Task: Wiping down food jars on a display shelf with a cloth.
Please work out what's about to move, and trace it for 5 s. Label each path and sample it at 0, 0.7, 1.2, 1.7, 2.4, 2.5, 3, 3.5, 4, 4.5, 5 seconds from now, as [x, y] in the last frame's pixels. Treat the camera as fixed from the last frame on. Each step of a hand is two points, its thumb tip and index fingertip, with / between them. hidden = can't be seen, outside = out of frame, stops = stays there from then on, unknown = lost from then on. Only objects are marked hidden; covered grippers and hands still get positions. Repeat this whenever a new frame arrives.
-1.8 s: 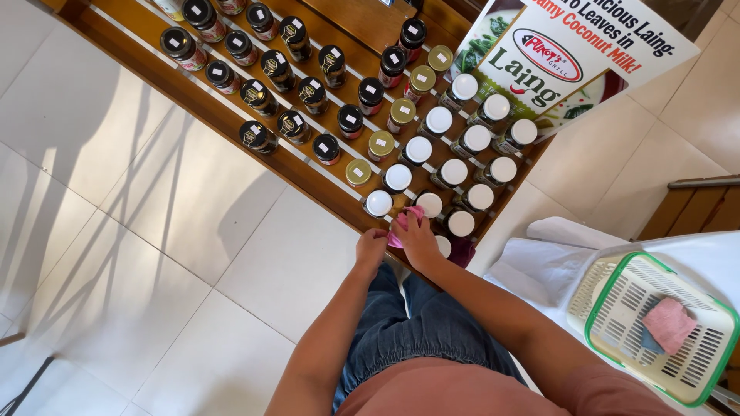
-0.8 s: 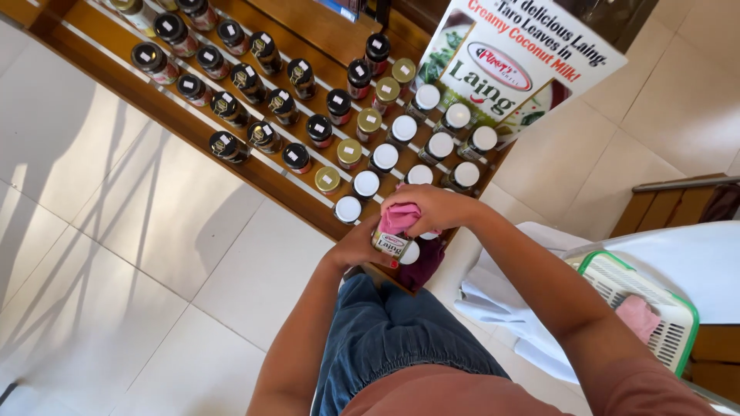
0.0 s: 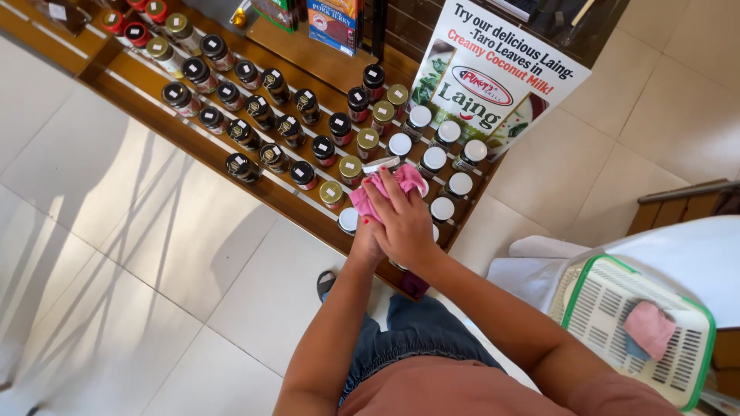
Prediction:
pink cloth: [384, 191] [394, 194] [411, 195] [398, 204] [387, 240] [386, 240] [387, 241] [384, 231] [355, 225] [354, 212] [375, 187]
white-lidded Laing jar: [383, 173] [358, 165] [369, 175] [378, 215] [381, 240] hidden hidden hidden [380, 241] stops
left hand: [384, 199]/[389, 182] [374, 192]/[361, 156] [383, 199]/[379, 169] [391, 248]/[402, 211] [362, 266]/[374, 254] [362, 267]/[373, 257] [358, 264]/[366, 256] [354, 261]/[361, 255] [334, 257]/[341, 254] [345, 247]/[351, 204] [363, 233]/[376, 208]
right hand: [372, 220]/[370, 183] [397, 182]/[376, 168] [421, 193]/[410, 181] [388, 223]/[397, 196] [386, 256]/[388, 234] [385, 257]/[388, 234] [386, 258]/[389, 236] [380, 247]/[387, 226] [356, 238]/[355, 214] [351, 228]/[355, 202] [378, 181]/[369, 193]

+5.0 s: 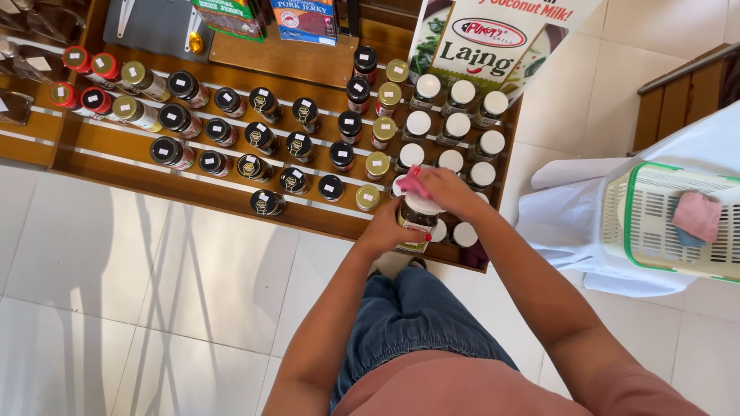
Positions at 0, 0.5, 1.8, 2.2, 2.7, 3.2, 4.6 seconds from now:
pink cloth: [413, 184] [432, 163] [457, 199] [445, 170] [414, 218] [403, 238] [396, 274]
purple cloth: [475, 254] [475, 254] [475, 254] [475, 254] [475, 254] [475, 254] [492, 260]
white-lidded Laing jar: [417, 222] hidden [445, 175] [421, 188] [404, 238] [393, 246] [407, 233]
left hand: [424, 238]/[422, 205] [438, 197]/[431, 176] [463, 180]/[435, 158] [428, 189]/[417, 166] [415, 250]/[416, 214] [386, 263]/[391, 242] [403, 272]/[406, 267]
right hand: [416, 177]/[406, 191] [420, 200]/[414, 180] [463, 183]/[442, 174] [460, 172]/[444, 168] [413, 232]/[404, 202] [401, 259]/[397, 229] [493, 274]/[493, 261]

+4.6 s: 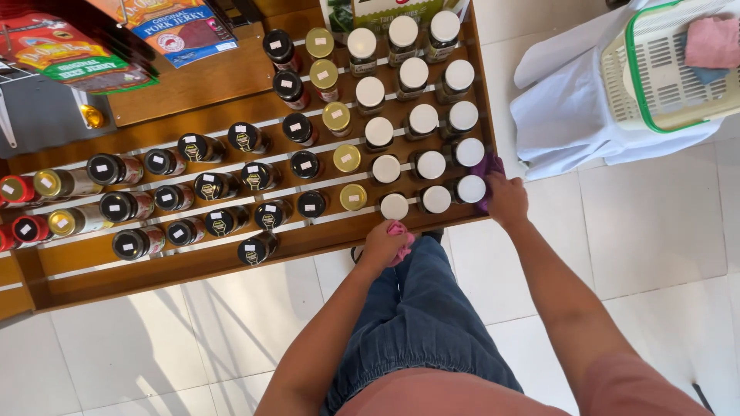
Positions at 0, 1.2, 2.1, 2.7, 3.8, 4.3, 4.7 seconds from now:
pink cloth: [400, 240] hidden [415, 263] [377, 267] [355, 292] [370, 246] [399, 205]
purple cloth: [491, 179] [490, 203] [460, 202] [396, 221] [330, 223] [326, 219] [329, 232]
left hand: [406, 237]/[407, 228] [483, 214]/[469, 175] [416, 265]/[413, 250] [379, 262]/[375, 255] [350, 281]/[347, 275] [355, 233]/[365, 234] [381, 209]/[393, 202]
right hand: [498, 191]/[492, 177] [486, 213]/[489, 194] [451, 220]/[460, 209] [391, 238]/[403, 230] [350, 242]/[342, 227] [362, 236]/[349, 217] [409, 211]/[388, 198]

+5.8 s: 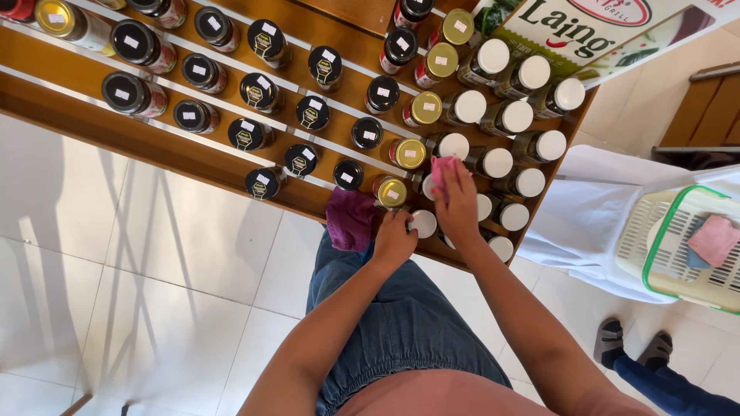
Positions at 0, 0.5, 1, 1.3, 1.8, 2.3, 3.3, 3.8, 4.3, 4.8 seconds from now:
pink cloth: [443, 174] [434, 179] [474, 191] [494, 162] [493, 167] [472, 217] [457, 205] [464, 221] [476, 205] [452, 180]
white-lidded Laing jar: [431, 187] [432, 191] [455, 208] [455, 189] [444, 180] [443, 175] [439, 170] [440, 168] [441, 165] [440, 192]
left hand: [415, 231]/[411, 219] [416, 226]/[410, 215] [452, 229]/[434, 161] [459, 223]/[457, 179] [444, 194]/[441, 164] [425, 170]/[443, 155] [429, 170]/[443, 155] [434, 174]/[446, 145] [451, 186]/[431, 131] [447, 213]/[439, 163]
right hand: [441, 189]/[448, 167] [430, 204]/[428, 174] [474, 218]/[463, 173] [479, 170]/[473, 153] [493, 185]/[491, 155] [459, 232]/[460, 212] [422, 216]/[448, 174] [485, 188]/[475, 159] [494, 180]/[482, 165] [446, 190]/[445, 150]

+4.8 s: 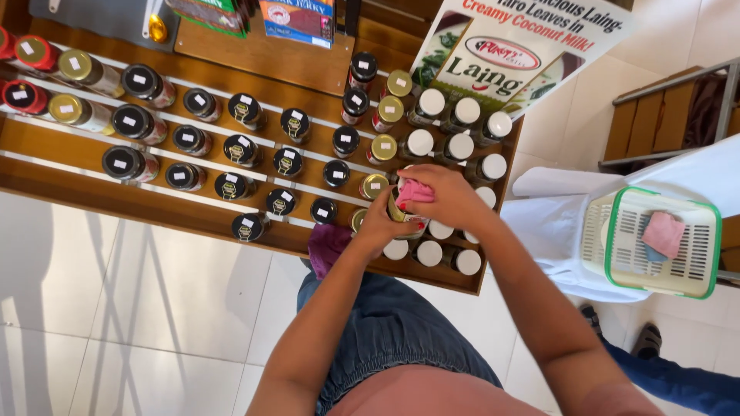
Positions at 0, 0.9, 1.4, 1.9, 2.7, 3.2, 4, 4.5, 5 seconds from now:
pink cloth: [414, 193] [408, 208] [405, 209] [418, 184] [422, 176] [439, 192] [445, 148] [408, 184] [425, 199]
white-lidded Laing jar: [407, 155] [407, 155] [407, 155] [407, 155] [417, 155] [453, 208] [424, 215] [407, 191] [405, 195]
left hand: [418, 225]/[405, 185] [377, 213]/[378, 201] [374, 211]/[378, 202] [375, 211]/[378, 203] [385, 204]/[386, 196] [429, 225]/[424, 179] [418, 198]/[408, 162] [360, 155]/[398, 148] [362, 157]/[399, 152]
right hand: [410, 202]/[404, 169] [408, 217]/[406, 196] [407, 221]/[404, 198] [412, 188]/[416, 173] [421, 191]/[421, 162] [438, 211]/[423, 177] [445, 146]/[457, 113] [405, 192]/[409, 167] [411, 200]/[431, 168]

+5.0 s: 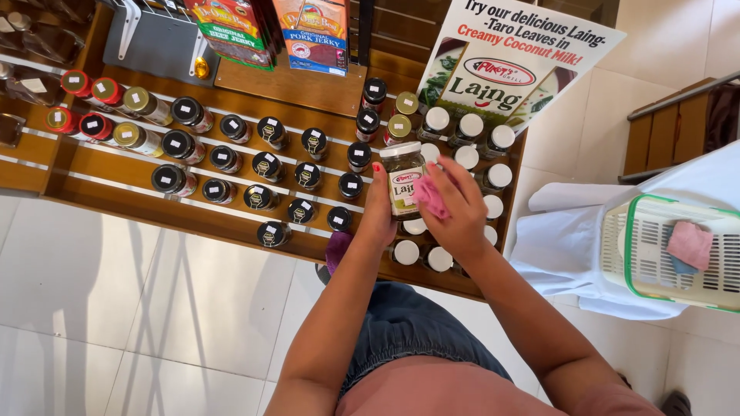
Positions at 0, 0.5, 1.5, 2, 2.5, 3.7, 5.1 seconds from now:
pink cloth: [429, 194] [456, 167] [443, 162] [435, 182] [429, 188] [423, 157] [424, 131]
white-lidded Laing jar: [406, 180] [419, 193] [421, 177] [423, 188] [419, 192] [425, 188] hidden
left hand: [375, 165]/[409, 163] [413, 194]/[421, 180] [438, 194]/[414, 160] [435, 212]/[430, 168] [391, 201]/[381, 183] [384, 212]/[384, 204] [434, 191]/[428, 152]
right hand: [417, 197]/[432, 165] [443, 169]/[444, 144] [446, 153]/[434, 147] [433, 204]/[422, 172] [428, 203]/[425, 178] [424, 169]/[423, 144] [414, 134]/[405, 117]

